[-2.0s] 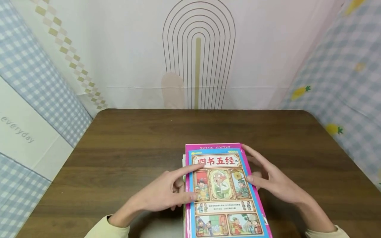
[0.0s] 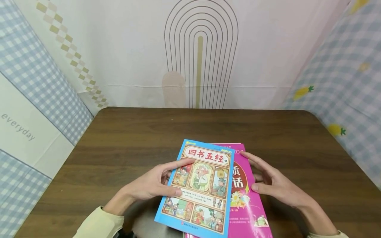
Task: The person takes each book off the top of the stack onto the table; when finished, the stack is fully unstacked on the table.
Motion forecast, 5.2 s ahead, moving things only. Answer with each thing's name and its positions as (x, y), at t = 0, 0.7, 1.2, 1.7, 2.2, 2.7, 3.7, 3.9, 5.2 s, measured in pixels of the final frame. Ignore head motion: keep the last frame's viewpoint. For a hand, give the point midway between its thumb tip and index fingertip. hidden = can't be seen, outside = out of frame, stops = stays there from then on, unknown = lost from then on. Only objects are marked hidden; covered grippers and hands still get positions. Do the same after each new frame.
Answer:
blue illustrated book: (198, 185) (178, 168) (151, 150) (132, 147) (126, 143) (124, 140) (115, 134) (113, 132) (110, 128)
left hand: (189, 174) (169, 163) (143, 150) (127, 145) (121, 143) (119, 141) (108, 133) (105, 131) (99, 126)

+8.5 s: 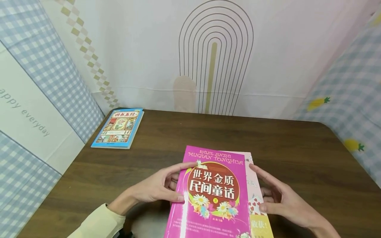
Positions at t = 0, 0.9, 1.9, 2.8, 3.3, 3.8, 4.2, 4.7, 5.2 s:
magenta folk tales book: (211, 193) (202, 181) (183, 161) (158, 144) (159, 142) (158, 137) (158, 136) (157, 133) (158, 131)
left hand: (193, 179) (186, 173) (168, 152) (147, 135) (150, 135) (150, 131) (148, 129) (146, 126) (148, 125)

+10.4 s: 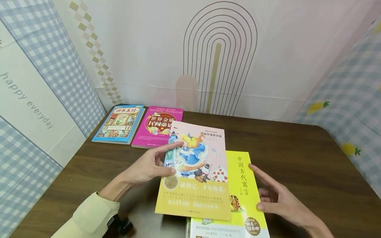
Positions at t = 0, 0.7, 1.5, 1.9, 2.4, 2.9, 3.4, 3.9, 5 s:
pink and yellow Alice book: (196, 167) (190, 134) (198, 121) (198, 128) (201, 133) stops
left hand: (182, 156) (178, 128) (186, 114) (189, 121) (193, 127) (192, 128) (190, 128) (185, 124) (195, 161)

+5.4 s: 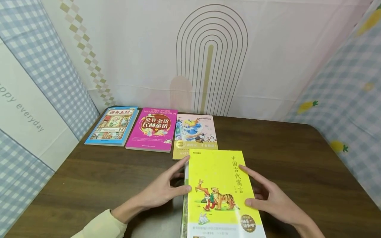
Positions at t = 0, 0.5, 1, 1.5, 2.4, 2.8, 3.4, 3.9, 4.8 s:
yellow fables book with tiger: (222, 194) (231, 196) (236, 197) (243, 198) (265, 181) (272, 165) (282, 149) (267, 150) (257, 142)
left hand: (192, 169) (196, 175) (198, 180) (199, 182) stops
right hand: (244, 181) (253, 183) (258, 190) (262, 190) (283, 174) (289, 159) (297, 143) (278, 143) (268, 137)

